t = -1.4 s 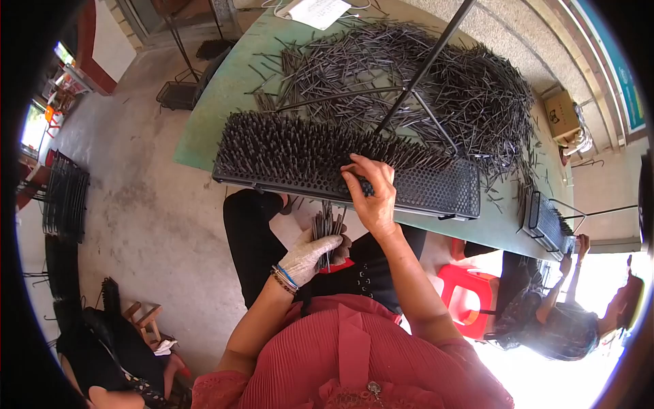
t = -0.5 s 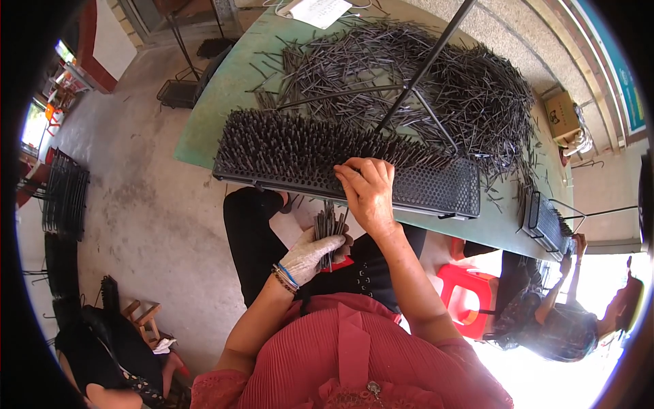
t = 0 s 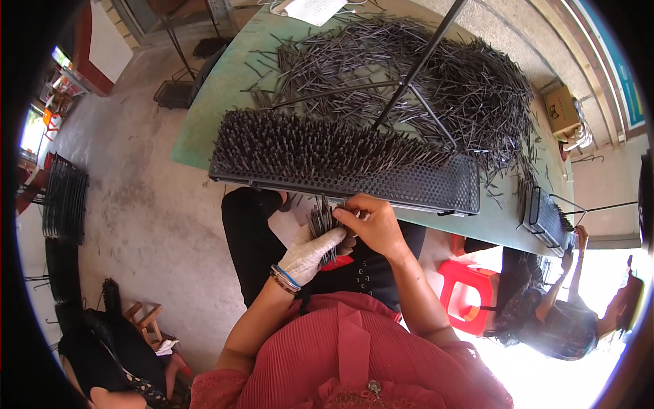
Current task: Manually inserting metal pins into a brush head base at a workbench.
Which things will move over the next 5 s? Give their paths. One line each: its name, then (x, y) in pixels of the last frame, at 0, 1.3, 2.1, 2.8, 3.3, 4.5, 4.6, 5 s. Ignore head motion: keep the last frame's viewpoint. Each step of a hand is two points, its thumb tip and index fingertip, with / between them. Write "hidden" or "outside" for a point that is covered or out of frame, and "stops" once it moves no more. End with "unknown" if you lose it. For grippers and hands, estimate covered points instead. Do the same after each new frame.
bundle of dark metal pins: (323, 228) (323, 231) (325, 231) (330, 231) (329, 229) (308, 224) stops
left hand: (339, 229)/(345, 224) (338, 230)/(341, 225) (340, 232)/(343, 226) (343, 235)/(348, 233) (339, 231)/(345, 229) (319, 224)/(326, 220) unknown
right hand: (337, 215)/(343, 208) (366, 166)/(369, 161) (350, 169)/(353, 162) (365, 169)/(375, 143) (360, 176)/(362, 160) (345, 160)/(349, 153) (344, 160)/(348, 152) (334, 171)/(337, 162)

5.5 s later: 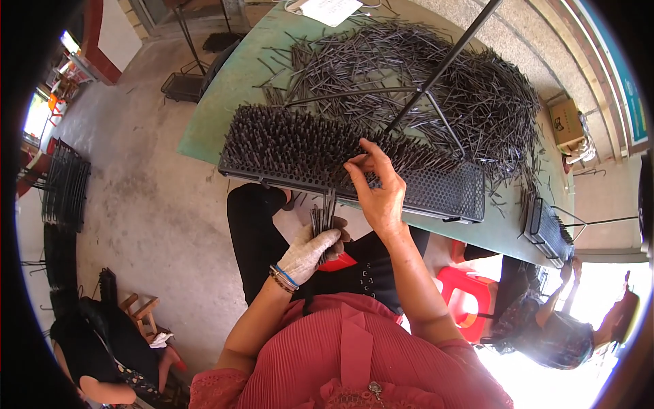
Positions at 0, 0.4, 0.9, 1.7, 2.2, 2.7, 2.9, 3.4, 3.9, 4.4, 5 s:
bundle of dark metal pins: (323, 225) (312, 220) (315, 218) (319, 223) (335, 229) (329, 227) (324, 224) (326, 226) (324, 228) (358, 223) (354, 219)
left hand: (334, 229)/(341, 224) (323, 221)/(329, 216) (329, 224)/(332, 222) (329, 228)/(336, 223) (348, 229)/(355, 236) (342, 225)/(348, 225) (337, 225)/(340, 225) (337, 229)/(341, 228) (339, 230)/(343, 227) (370, 228)/(373, 227) (364, 224)/(368, 222)
right hand: (348, 169)/(358, 145) (345, 173)/(348, 152) (339, 178)/(340, 162) (338, 173)/(337, 163) (356, 204)/(356, 201) (361, 199)/(360, 193) (379, 182)/(379, 173) (362, 171)/(367, 160) (355, 197)/(363, 186) (396, 200)/(396, 196) (389, 170)/(392, 160)

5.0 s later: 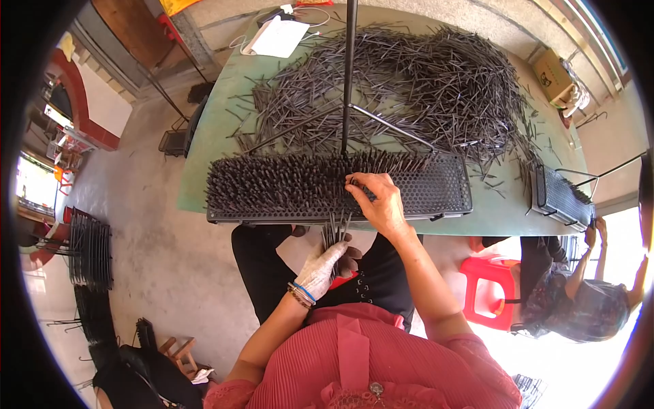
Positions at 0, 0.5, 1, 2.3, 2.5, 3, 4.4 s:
bundle of dark metal pins: (333, 240) (336, 241) (336, 245) (351, 238) (353, 235) (350, 237) (353, 241)
left hand: (342, 243)/(349, 240) (344, 244)/(351, 240) (345, 245)/(352, 242) (363, 241)/(369, 236) (361, 234)/(367, 232) (356, 240)/(363, 237) (361, 239)/(372, 238)
right hand: (351, 188)/(352, 177) (350, 191)/(347, 176) (352, 198)/(347, 183) (385, 181)/(386, 176) (373, 172)/(376, 164) (363, 184)/(367, 175) (364, 219)/(366, 216)

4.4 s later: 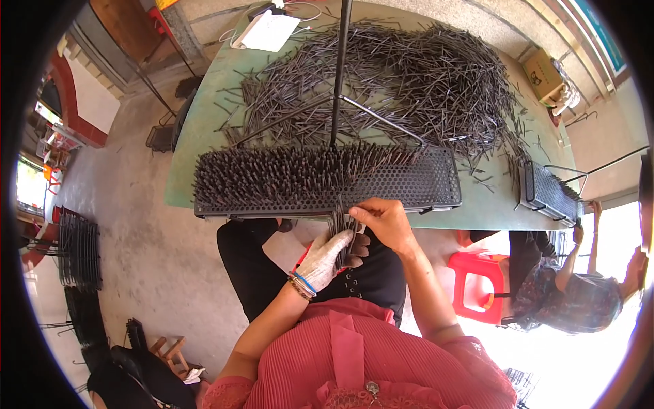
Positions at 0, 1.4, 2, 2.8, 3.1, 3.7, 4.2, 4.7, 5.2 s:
right hand: (352, 212)/(354, 210) (360, 173)/(360, 159) (363, 202)/(362, 204) (365, 172)/(367, 163) (362, 174)/(362, 163) (361, 173)/(358, 160) (357, 173)/(353, 157) (358, 207)/(361, 203) (356, 201)/(355, 199)

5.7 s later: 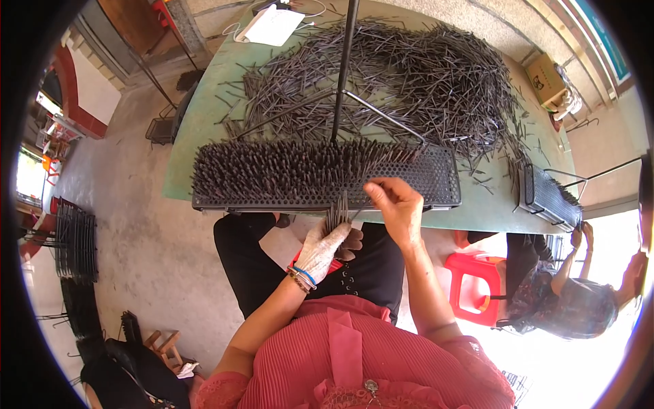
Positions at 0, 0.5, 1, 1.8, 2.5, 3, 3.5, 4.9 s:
right hand: (367, 189)/(370, 184) (348, 169)/(354, 159) (341, 175)/(347, 166) (353, 209)/(357, 199) (372, 178)/(373, 171) (368, 171)/(367, 165) (369, 174)/(368, 169) (360, 183)/(363, 174)

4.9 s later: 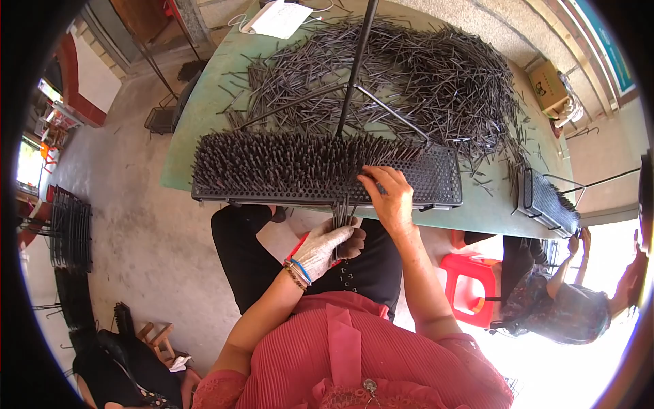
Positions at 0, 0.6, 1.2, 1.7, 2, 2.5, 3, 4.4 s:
right hand: (364, 178)/(367, 169) (354, 194)/(359, 187) (353, 169)/(357, 160) (345, 174)/(347, 165) (341, 177)/(343, 165) (341, 183)/(338, 169) (346, 208)/(347, 206) (362, 173)/(364, 166)

